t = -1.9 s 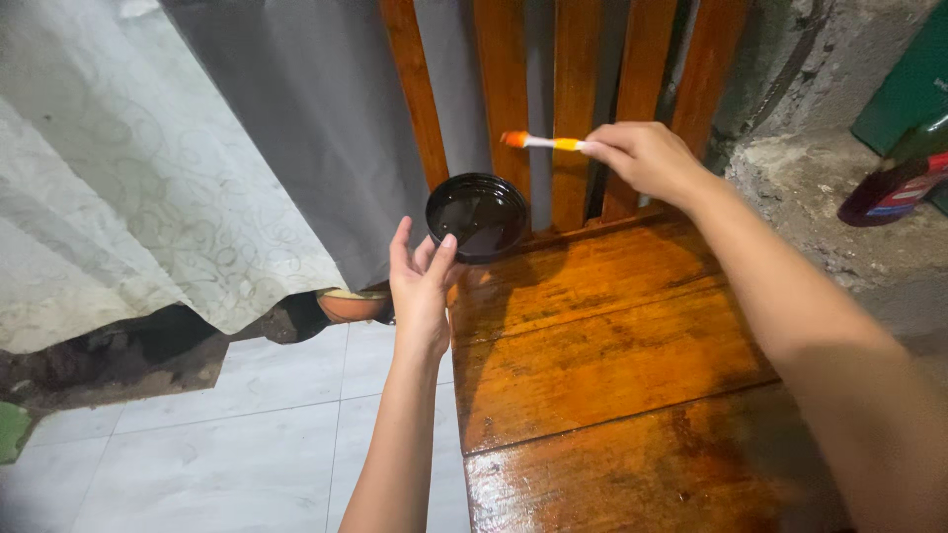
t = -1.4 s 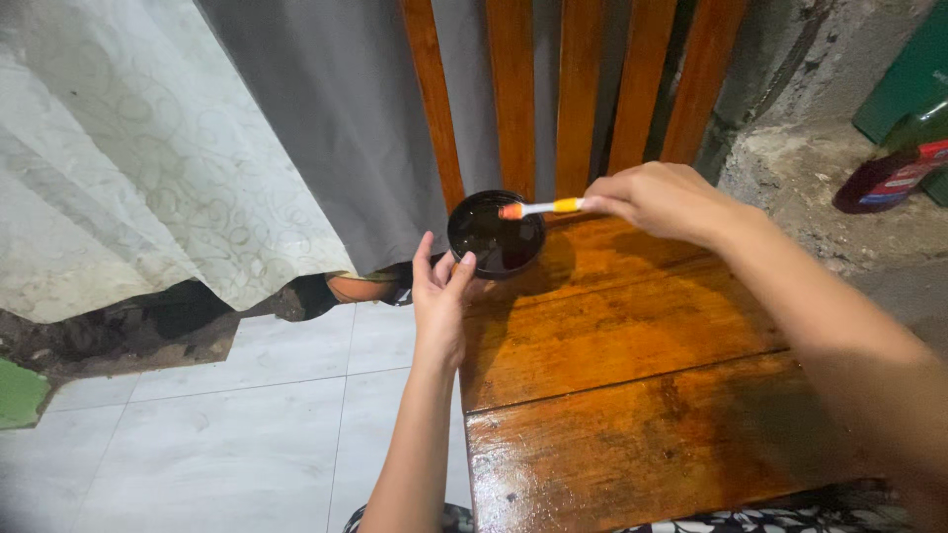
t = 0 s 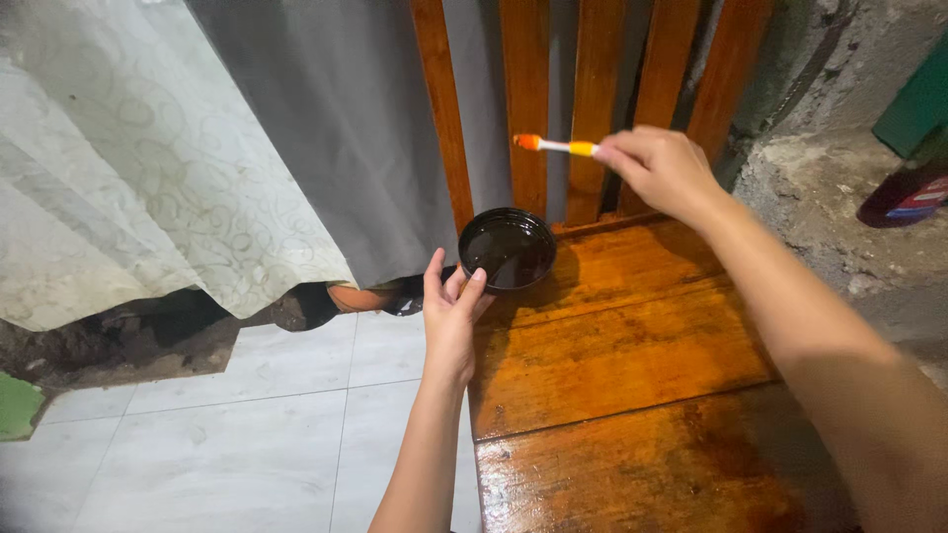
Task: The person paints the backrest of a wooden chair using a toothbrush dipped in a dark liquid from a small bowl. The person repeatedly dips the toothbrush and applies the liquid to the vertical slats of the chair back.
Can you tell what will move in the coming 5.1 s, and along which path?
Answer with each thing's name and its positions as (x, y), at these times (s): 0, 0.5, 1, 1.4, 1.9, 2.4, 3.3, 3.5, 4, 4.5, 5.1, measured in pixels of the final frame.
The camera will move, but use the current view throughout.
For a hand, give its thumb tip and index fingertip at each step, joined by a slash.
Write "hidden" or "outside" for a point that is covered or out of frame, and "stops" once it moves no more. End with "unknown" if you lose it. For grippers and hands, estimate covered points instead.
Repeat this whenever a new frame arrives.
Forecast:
yellow and white toothbrush: (581, 148) (581, 170) (572, 150) (593, 134) (580, 190) (595, 150) (598, 181) (592, 172) (578, 174) (586, 179) (576, 212)
right hand: (601, 156)/(599, 155) (598, 174)/(605, 169) (587, 159)/(593, 153) (611, 148)/(611, 147) (597, 195)/(605, 191) (612, 158)/(616, 157) (613, 190)/(619, 188) (609, 181)/(615, 182) (592, 182)/(600, 182) (602, 189)/(610, 191) (588, 217)/(600, 218)

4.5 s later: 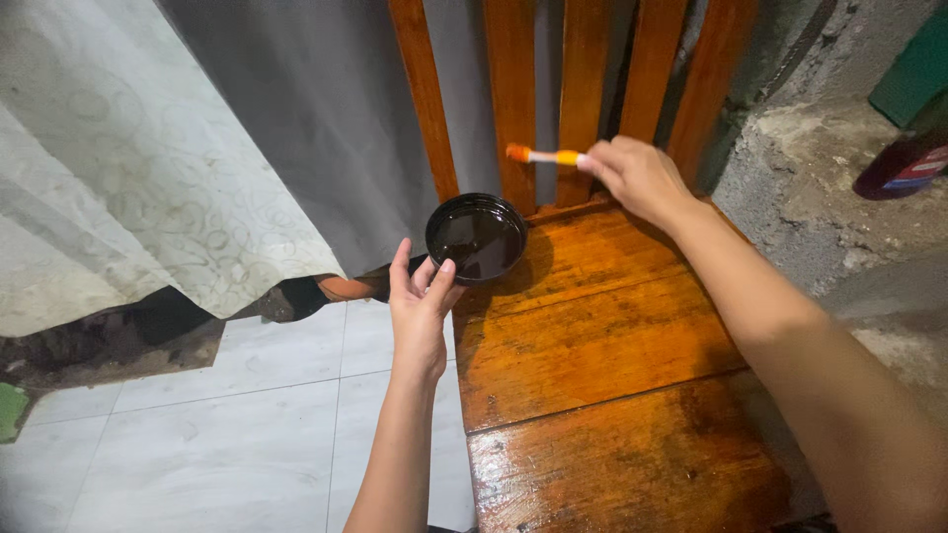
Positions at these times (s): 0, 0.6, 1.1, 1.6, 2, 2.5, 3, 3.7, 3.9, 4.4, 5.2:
small round black bowl: (476, 237) (477, 236) (475, 238) (473, 240) (473, 239) (473, 240) (470, 240) (461, 239) stops
yellow and white toothbrush: (567, 157) (559, 192) (565, 177) (563, 153) (564, 177) (574, 151) (570, 200) (576, 209) (570, 192) (560, 210) (569, 213)
left hand: (446, 263)/(406, 242) (446, 263)/(405, 241) (445, 264)/(405, 243) (443, 267)/(402, 244) (443, 266)/(403, 245) (443, 265)/(402, 245) (439, 267)/(399, 245) (432, 265)/(391, 245) stops
right hand: (584, 166)/(593, 169) (572, 196)/(584, 197) (580, 181)/(593, 180) (580, 163)/(590, 163) (580, 183)/(591, 182) (589, 160)/(598, 160) (584, 201)/(598, 199) (590, 216)/(598, 213) (586, 200)/(597, 200) (572, 215)/(586, 215) (581, 217)/(591, 215)

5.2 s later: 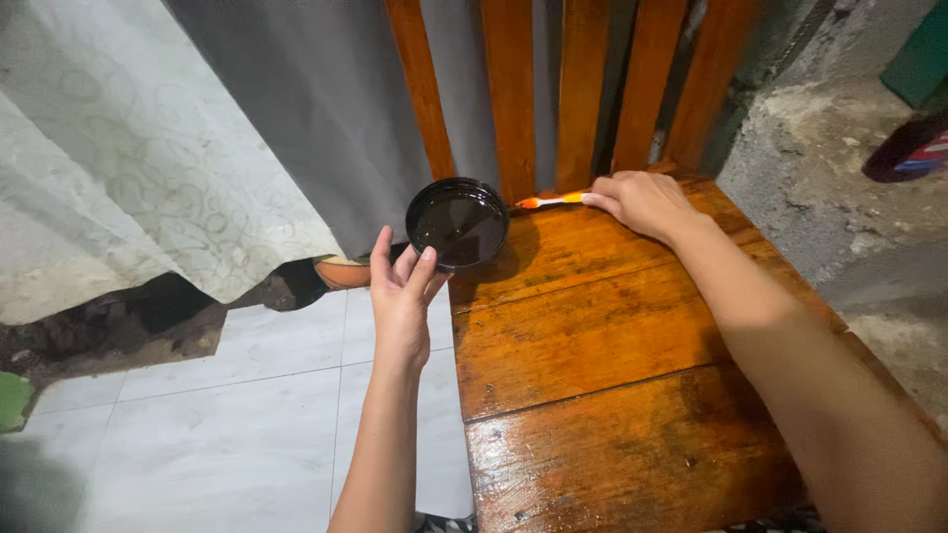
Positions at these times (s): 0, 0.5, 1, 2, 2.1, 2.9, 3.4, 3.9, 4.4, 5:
small round black bowl: (458, 224) (482, 230) (528, 252) (540, 263) (539, 265) (528, 256) (535, 257) (535, 256) (531, 251) (521, 238)
yellow and white toothbrush: (573, 197) (641, 189) (640, 253) (620, 275) (620, 278) (619, 255) (615, 269) (627, 265) (630, 255) outside
left hand: (428, 250)/(387, 230) (449, 255)/(412, 230) (490, 272)/(459, 236) (502, 284)/(469, 240) (502, 284)/(468, 242) (491, 278)/(456, 242) (501, 280)/(464, 238) (499, 279)/(465, 240) (492, 273)/(462, 239) (484, 263)/(451, 232)
right hand: (586, 201)/(596, 199) (663, 200)/(655, 195) (670, 282)/(660, 262) (665, 285)/(643, 264) (664, 287)/(644, 266) (651, 277)/(635, 263) (645, 278)/(636, 260) (658, 272)/(651, 262) (655, 274)/(643, 275) outside

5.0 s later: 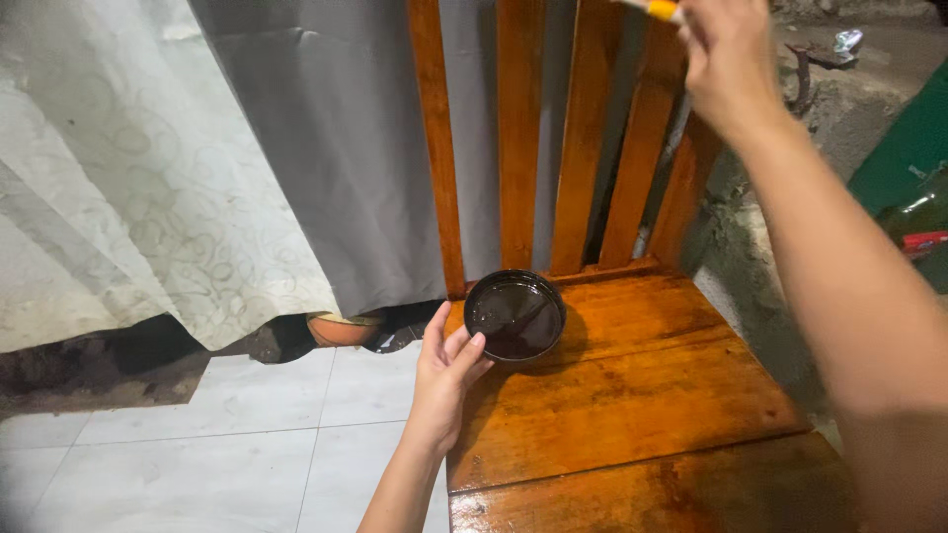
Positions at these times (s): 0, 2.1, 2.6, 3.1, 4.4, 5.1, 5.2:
yellow and white toothbrush: (661, 9) hidden (625, 32) hidden (607, 113) (610, 121) (604, 139)

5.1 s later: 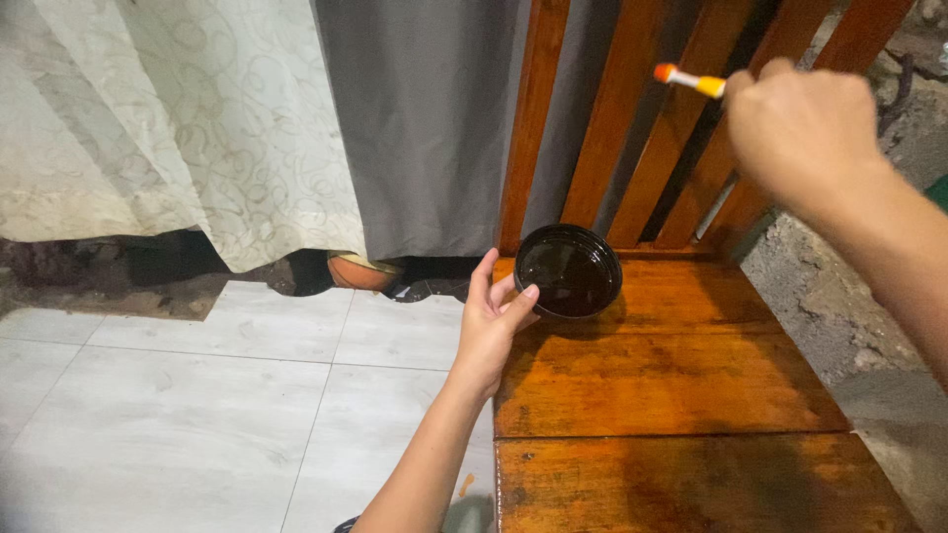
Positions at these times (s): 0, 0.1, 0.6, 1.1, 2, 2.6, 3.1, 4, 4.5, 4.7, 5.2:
yellow and white toothbrush: (711, 86) (698, 105) (724, 66) (687, 131) (694, 147) (682, 152) (677, 170) (677, 174) (662, 194) (663, 193) (671, 174)
right hand: (753, 106)/(761, 96) (737, 124)/(742, 116) (758, 87)/(767, 83) (715, 150)/(725, 143) (730, 179)/(736, 166) (715, 183)/(723, 172) (706, 198)/(715, 188) (707, 204)/(711, 191) (692, 223)/(698, 212) (690, 221)/(696, 211) (701, 204)/(705, 194)

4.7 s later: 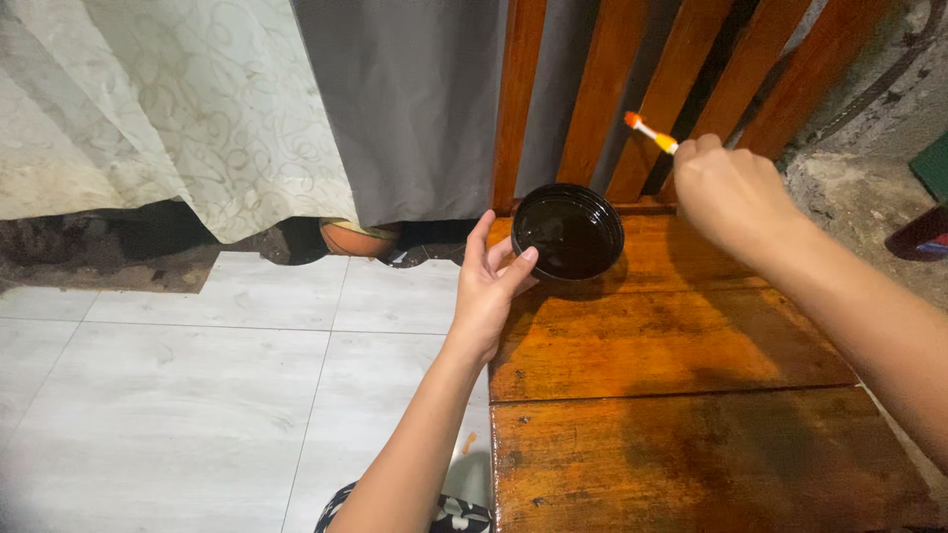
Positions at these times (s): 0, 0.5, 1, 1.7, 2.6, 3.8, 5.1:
yellow and white toothbrush: (667, 142) (676, 120) (668, 126) (648, 144) (656, 126) (661, 135) (625, 211)
right hand: (695, 171)/(702, 160) (707, 152)/(712, 141) (694, 157)/(702, 148) (675, 177)/(668, 158) (685, 158)/(678, 137) (684, 182)/(683, 155) (647, 241)/(646, 225)

